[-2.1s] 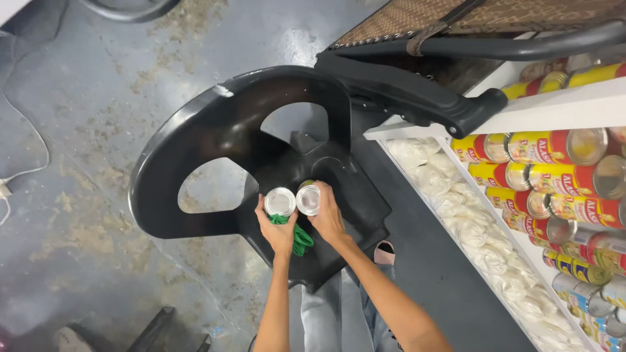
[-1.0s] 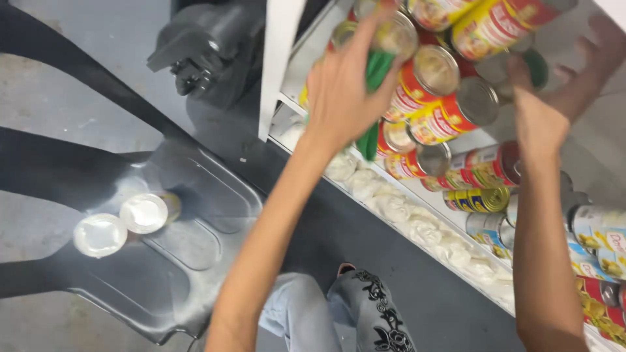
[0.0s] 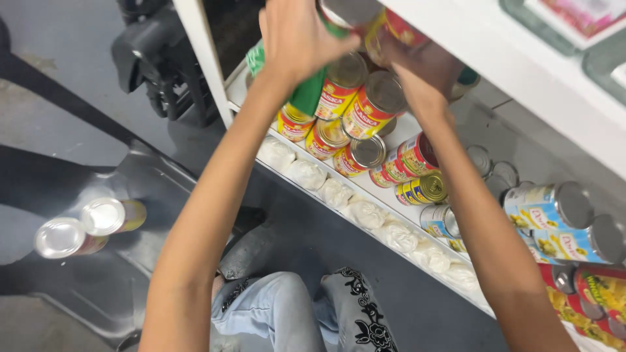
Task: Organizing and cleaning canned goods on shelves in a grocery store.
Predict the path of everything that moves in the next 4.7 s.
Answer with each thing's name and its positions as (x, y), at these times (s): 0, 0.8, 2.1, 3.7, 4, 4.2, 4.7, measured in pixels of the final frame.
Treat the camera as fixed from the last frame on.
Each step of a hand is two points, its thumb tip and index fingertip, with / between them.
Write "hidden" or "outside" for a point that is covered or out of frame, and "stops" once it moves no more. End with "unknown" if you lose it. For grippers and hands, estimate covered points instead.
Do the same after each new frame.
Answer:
green cloth: (305, 90) (196, 335) (191, 306) hidden (292, 58) (227, 105) (188, 326)
red and yellow Alaska can: (347, 12) (125, 292) (147, 265) (89, 261) stops
red and yellow Alaska can: (396, 29) (203, 243) (159, 235) (120, 226) stops
red and yellow Alaska can: hidden hidden hidden hidden (336, 5) (257, 70) (116, 290)
red and yellow Alaska can: hidden hidden hidden (395, 37) (369, 46) (340, 94) (143, 277)
left hand: (350, 45)/outside (209, 281)/(167, 264) (196, 263)/(148, 271) unknown
right hand: (382, 42)/(406, 27) (229, 261)/(234, 213) (203, 251)/(196, 212) (407, 36)/(425, 23) (400, 49)/(419, 37) (376, 96)/(446, 44) (243, 270)/(252, 211)

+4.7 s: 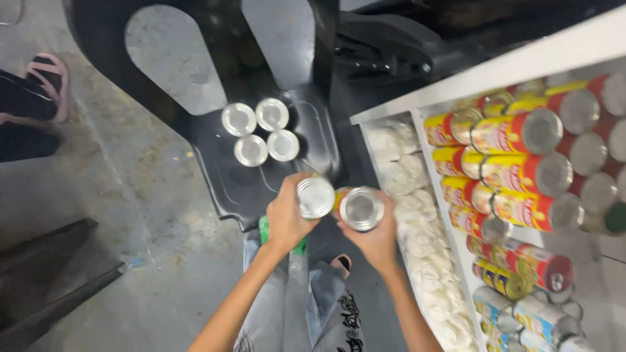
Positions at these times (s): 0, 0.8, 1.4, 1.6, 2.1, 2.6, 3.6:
green cloth: (284, 240) (269, 254) (408, 244) (432, 167) (458, 140) (431, 169) (237, 106)
red and yellow Alaska can: (314, 198) (285, 203) (307, 187) stops
red and yellow Alaska can: (359, 208) (323, 189) (331, 180) stops
red and yellow Alaska can: (523, 173) (523, 173) (523, 173) (523, 173) (530, 163) (514, 200) (306, 119)
red and yellow Alaska can: (536, 210) (536, 210) (536, 210) (536, 210) (563, 203) (563, 243) (322, 161)
left hand: (318, 214)/(308, 171) (287, 223)/(258, 196) (421, 196)/(415, 174) (503, 195)/(540, 142) (506, 160)/(515, 138) (491, 206)/(526, 172) (287, 136)/(303, 97)
right hand: (337, 226)/(376, 191) (304, 213)/(318, 181) (509, 232)/(561, 234) (522, 212)/(581, 219) (502, 189)/(552, 196) (499, 226)/(563, 229) (306, 176)/(327, 143)

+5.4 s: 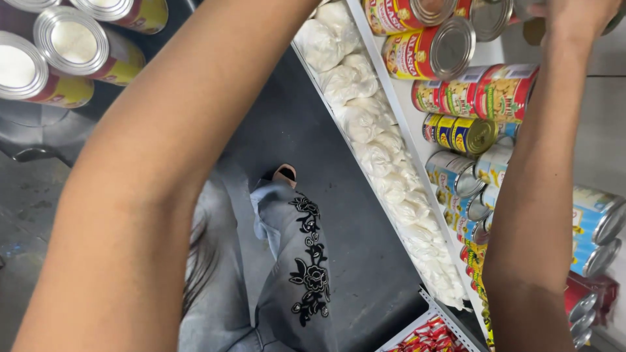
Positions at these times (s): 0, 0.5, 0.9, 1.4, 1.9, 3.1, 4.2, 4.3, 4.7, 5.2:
green cloth: hidden hidden (154, 183) (162, 150) (173, 136) (202, 147) outside outside outside outside
red and yellow Alaska can: hidden hidden (81, 120) (91, 100) (84, 94) (77, 68) stops
red and yellow Alaska can: hidden outside (159, 60) (140, 45) (137, 36) (136, 9) stops
red and yellow Alaska can: hidden hidden hidden hidden hidden hidden outside outside outside (26, 54)

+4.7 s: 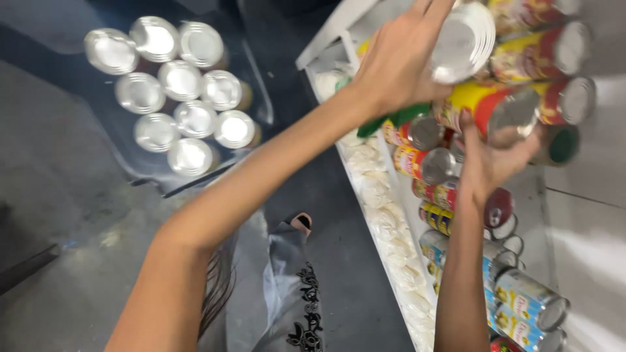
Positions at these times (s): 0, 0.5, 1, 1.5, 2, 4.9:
green cloth: (393, 119) (62, 226) outside (38, 158) (83, 210) (218, 289)
red and yellow Alaska can: (460, 43) outside (21, 85) (50, 86) (60, 96) (60, 96)
red and yellow Alaska can: (489, 110) (107, 172) (28, 150) (78, 136) (94, 147) (94, 147)
left hand: (444, 86)/outside (83, 183)/(35, 122) (83, 129)/(66, 72) (88, 131)/(71, 65) (103, 173)/(75, 124) (234, 245)/(186, 230)
right hand: (469, 117)/(536, 113) (161, 206)/(198, 157) (70, 180)/(115, 152) (92, 159)/(143, 139) (122, 184)/(166, 172) (490, 184)/(519, 166)

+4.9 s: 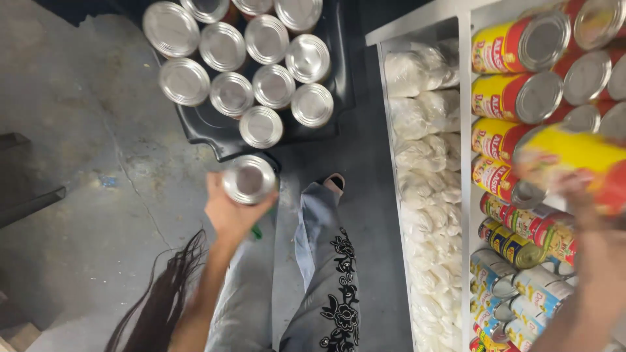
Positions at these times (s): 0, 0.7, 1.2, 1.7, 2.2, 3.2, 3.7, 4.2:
green cloth: (255, 231) (214, 175) (210, 178) (180, 176) (175, 159) (343, 220) (499, 104) (577, 40)
red and yellow Alaska can: (248, 180) (192, 132) (200, 126) (204, 123) stops
red and yellow Alaska can: (572, 168) (256, 187) (265, 76) outside outside (274, 65) stops
red and yellow Alaska can: hidden hidden hidden hidden hidden hidden (562, 110) outside
left hand: (276, 196)/(239, 171) (223, 157)/(193, 117) (221, 155)/(186, 120) (180, 172)/(151, 138) (174, 158)/(141, 125) (368, 213)/(384, 203) (562, 125)/(587, 75) outside
right hand: (549, 184)/(586, 171) (226, 201)/(239, 152) (231, 83)/(230, 18) outside outside (371, 256)/(395, 237) (450, 285)/(472, 280) (459, 298)/(480, 293)

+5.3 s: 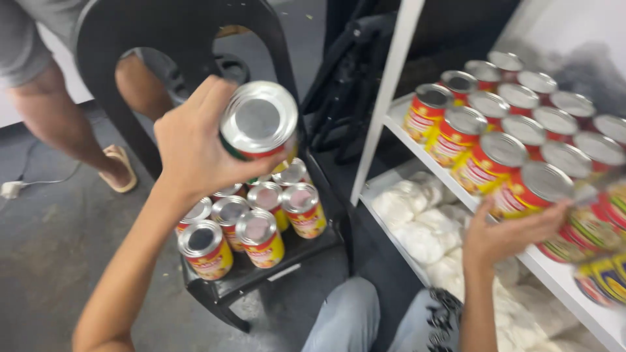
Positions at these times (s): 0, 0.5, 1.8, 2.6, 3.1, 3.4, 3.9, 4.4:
green cloth: hidden (175, 188) (153, 194) (164, 193) (327, 182) (464, 205) (515, 199) (518, 171)
red and yellow Alaska can: (259, 123) (190, 140) stops
red and yellow Alaska can: (530, 192) (529, 178) (273, 138) (234, 142) (236, 148) stops
left hand: (280, 144)/(242, 101) (204, 141)/(159, 134) (174, 157)/(165, 137) (176, 159)/(171, 137) (343, 159)/(354, 121) (488, 168)/(489, 128) (487, 184)/(463, 133) (501, 181)/(472, 138)
right hand: (497, 198)/(564, 199) (510, 172)/(536, 193) (263, 160)/(282, 121) (234, 169)/(242, 125) (306, 208)/(340, 133) (456, 201)/(491, 166) (505, 218)/(540, 172) (492, 185)/(556, 153)

